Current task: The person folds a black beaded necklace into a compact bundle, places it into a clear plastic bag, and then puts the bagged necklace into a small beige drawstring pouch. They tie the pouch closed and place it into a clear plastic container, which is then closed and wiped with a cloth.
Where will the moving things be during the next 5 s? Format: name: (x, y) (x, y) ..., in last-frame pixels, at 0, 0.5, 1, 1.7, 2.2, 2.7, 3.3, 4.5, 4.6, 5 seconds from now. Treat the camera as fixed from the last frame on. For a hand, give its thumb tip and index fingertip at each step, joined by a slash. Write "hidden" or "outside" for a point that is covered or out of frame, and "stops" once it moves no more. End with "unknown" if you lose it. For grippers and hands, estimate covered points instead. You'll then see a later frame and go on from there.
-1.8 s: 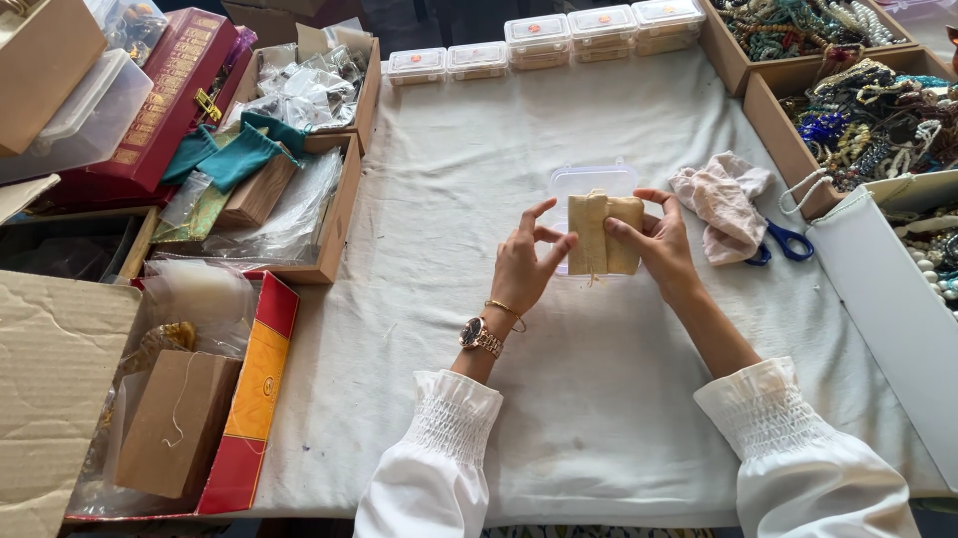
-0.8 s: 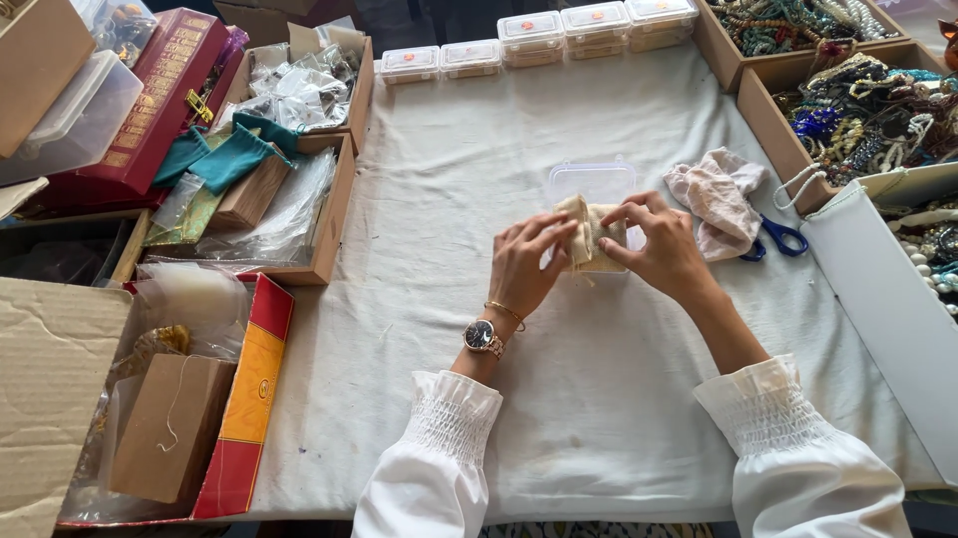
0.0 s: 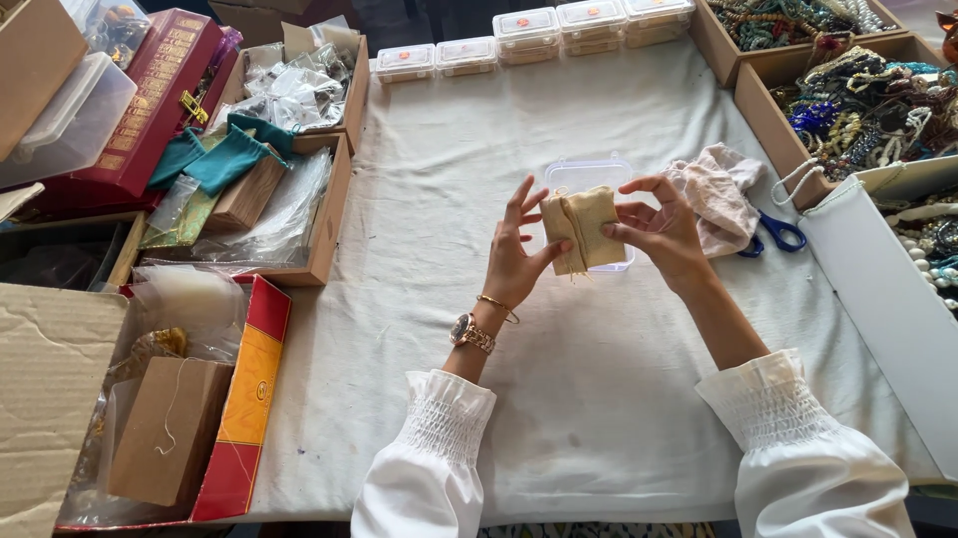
beige drawstring pouch: (582, 230) (577, 221) (588, 228) (590, 235) (589, 235) (592, 241) (591, 249) (595, 259) stops
left hand: (575, 247)/(528, 175) (575, 245)/(553, 220) (573, 241)/(553, 217) (571, 247)/(554, 233) (570, 254)/(545, 198) (567, 254)/(561, 226) (567, 237)/(557, 231) (588, 253)/(570, 242) stops
right hand: (607, 230)/(624, 192) (596, 258)/(595, 202) (607, 239)/(607, 195) (616, 242)/(610, 210) (604, 249)/(611, 208) (602, 253)/(605, 220) (600, 234)/(602, 224) (595, 243)/(600, 231) (595, 244)/(598, 234) (599, 235)/(603, 227)

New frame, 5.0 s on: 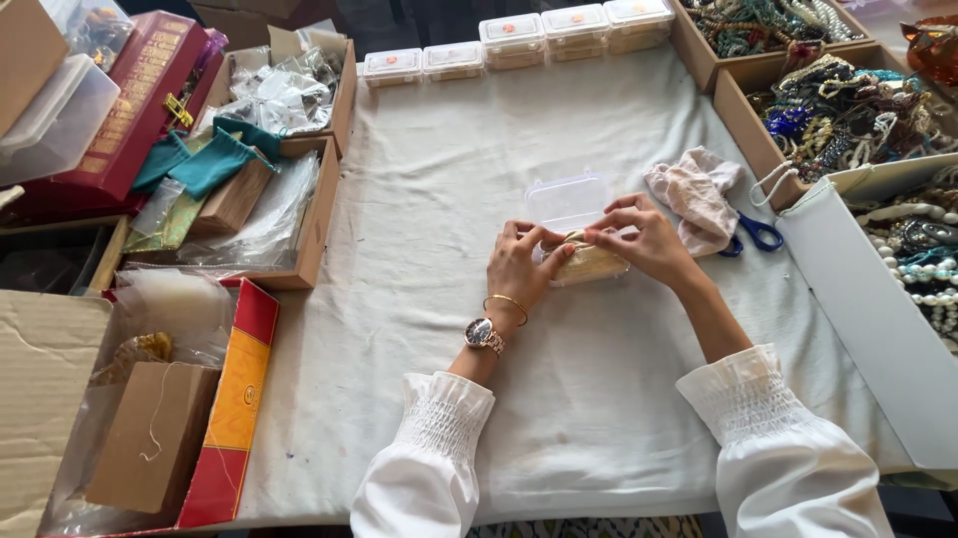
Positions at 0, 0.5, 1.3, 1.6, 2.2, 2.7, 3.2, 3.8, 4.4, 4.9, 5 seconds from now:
clear plastic container with hinged lid: (578, 238) (577, 238) (587, 257) (586, 259) (591, 256) (588, 257) (589, 257) (594, 259) (592, 254) stops
left hand: (572, 247)/(556, 240) (559, 237)/(548, 238) (550, 249)/(560, 224) (542, 255)/(563, 234) (547, 298)/(524, 235) (548, 296)/(531, 251) (548, 267)/(520, 237) (551, 269)/(533, 227) (558, 274)/(574, 242) (583, 284)/(585, 239) (579, 274)/(578, 235)
right hand: (589, 236)/(592, 228) (586, 242)/(607, 211) (615, 253)/(598, 226) (621, 283)/(597, 240) (621, 277)/(600, 235) (620, 277)/(599, 236) (621, 278)/(599, 237) (622, 279)/(601, 238) (618, 276)/(596, 238) stops

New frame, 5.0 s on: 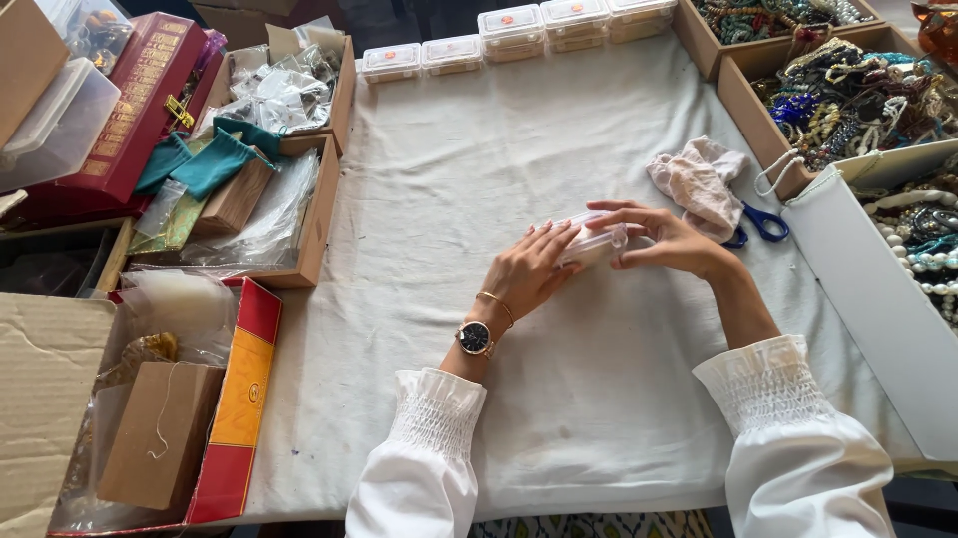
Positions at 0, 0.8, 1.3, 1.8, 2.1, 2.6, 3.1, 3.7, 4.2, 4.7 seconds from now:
clear plastic container with hinged lid: (588, 239) (571, 242) (567, 244) (569, 248) (570, 248) (560, 235) (559, 251) (553, 252) (556, 251) (560, 246)
pale pink cloth: (698, 185) hidden hidden hidden hidden (693, 175) (586, 227) (575, 214) (578, 212) (581, 207)
left hand: (579, 266)/(577, 227) (570, 250)/(557, 220) (565, 245)/(555, 217) (564, 241)/(556, 209) (564, 241)/(555, 208) (590, 275)/(556, 199) (584, 291)/(536, 205) (576, 293)/(524, 202) stops
right hand: (613, 266)/(591, 229) (593, 243)/(584, 201) (595, 234)/(583, 208) (597, 237)/(585, 217) (595, 235)/(582, 216) (657, 190)/(675, 159) (592, 241)/(585, 217) (569, 253)/(556, 236) (564, 250)/(564, 203) (578, 242)/(573, 203)

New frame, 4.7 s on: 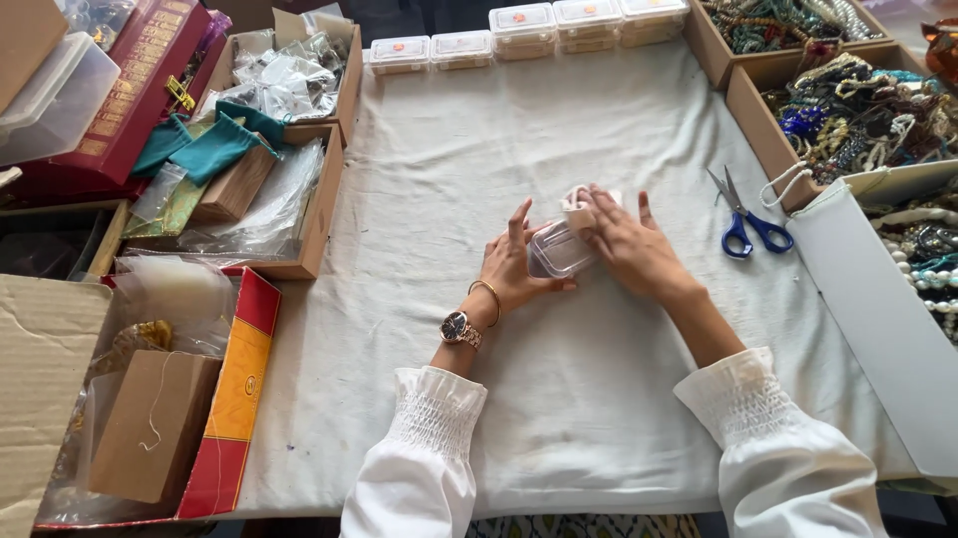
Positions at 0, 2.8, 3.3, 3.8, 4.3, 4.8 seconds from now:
right hand: (581, 243)/(578, 203) (587, 240)/(571, 223) (594, 235)/(578, 218) (594, 238)/(578, 223) stops

